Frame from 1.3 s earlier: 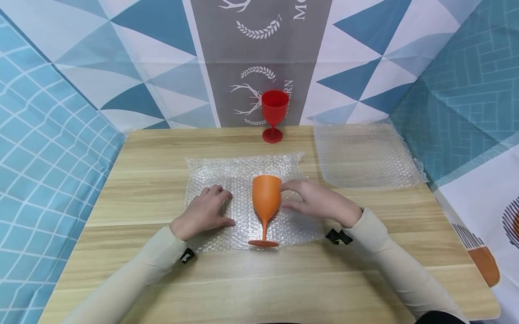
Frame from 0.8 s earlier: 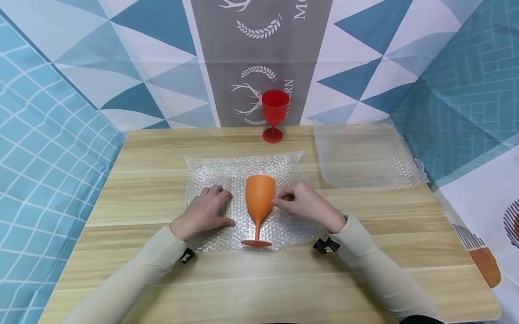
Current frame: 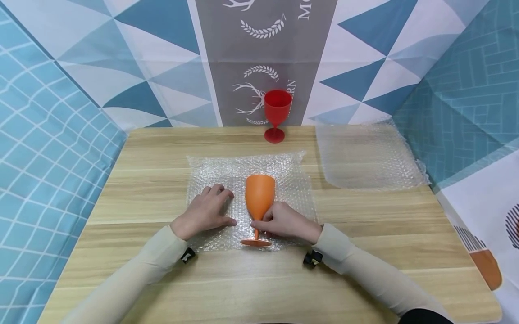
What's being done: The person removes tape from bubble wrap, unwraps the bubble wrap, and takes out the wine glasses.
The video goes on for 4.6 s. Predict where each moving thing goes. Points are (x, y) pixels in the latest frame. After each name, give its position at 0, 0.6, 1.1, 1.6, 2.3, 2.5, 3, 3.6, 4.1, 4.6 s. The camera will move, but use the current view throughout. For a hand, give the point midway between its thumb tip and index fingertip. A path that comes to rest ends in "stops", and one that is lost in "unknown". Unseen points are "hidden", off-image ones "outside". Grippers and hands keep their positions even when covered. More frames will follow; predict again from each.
orange plastic wine glass: (259, 203) (257, 201) (257, 192) (260, 184) (275, 168) (276, 160) (282, 149) (286, 138) (283, 129) (280, 124)
right hand: (255, 233) (256, 231) (256, 221) (259, 209) (265, 190) (266, 183) (270, 170) (273, 160) (272, 149) (269, 141)

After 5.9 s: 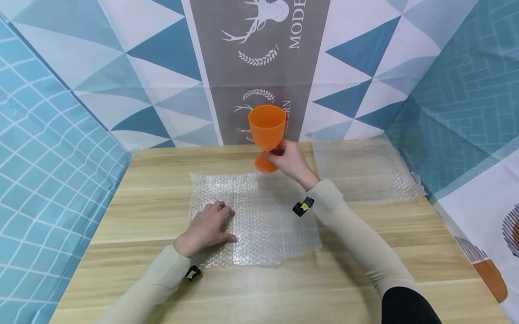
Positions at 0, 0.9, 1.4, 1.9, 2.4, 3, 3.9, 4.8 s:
orange plastic wine glass: (268, 136) (262, 138) (256, 136) (251, 135) (253, 139) (254, 142) (251, 140) (248, 137)
right hand: (260, 150) (254, 151) (249, 149) (245, 148) (249, 151) (250, 154) (247, 151) (245, 149)

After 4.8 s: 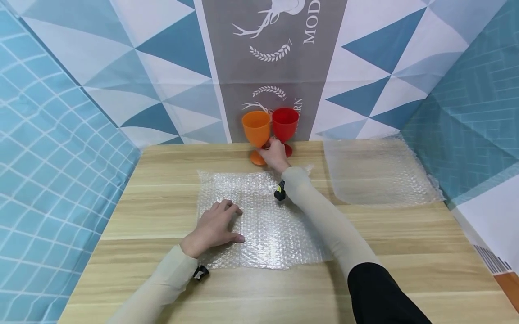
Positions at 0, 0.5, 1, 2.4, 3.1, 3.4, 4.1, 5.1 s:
left hand: (237, 228) (237, 228) (237, 229) (238, 229) (237, 228) (238, 228) (237, 228) (195, 222)
right hand: (254, 147) (255, 147) (254, 145) (263, 166) (274, 195) (288, 205) (316, 210) (316, 220)

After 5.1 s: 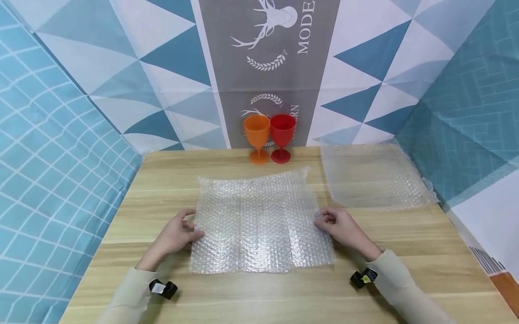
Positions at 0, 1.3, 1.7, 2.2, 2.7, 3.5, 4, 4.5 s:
clear bubble wrap sheet: (259, 222) (286, 195) (296, 193) (315, 194) (333, 194) (349, 189) (360, 182) (372, 174)
left hand: (194, 224) (218, 214) (229, 214) (251, 215) (273, 211) (290, 204) (304, 193) (318, 184)
right hand: (313, 222) (343, 197) (352, 195) (369, 194) (384, 190) (399, 180) (412, 176) (425, 172)

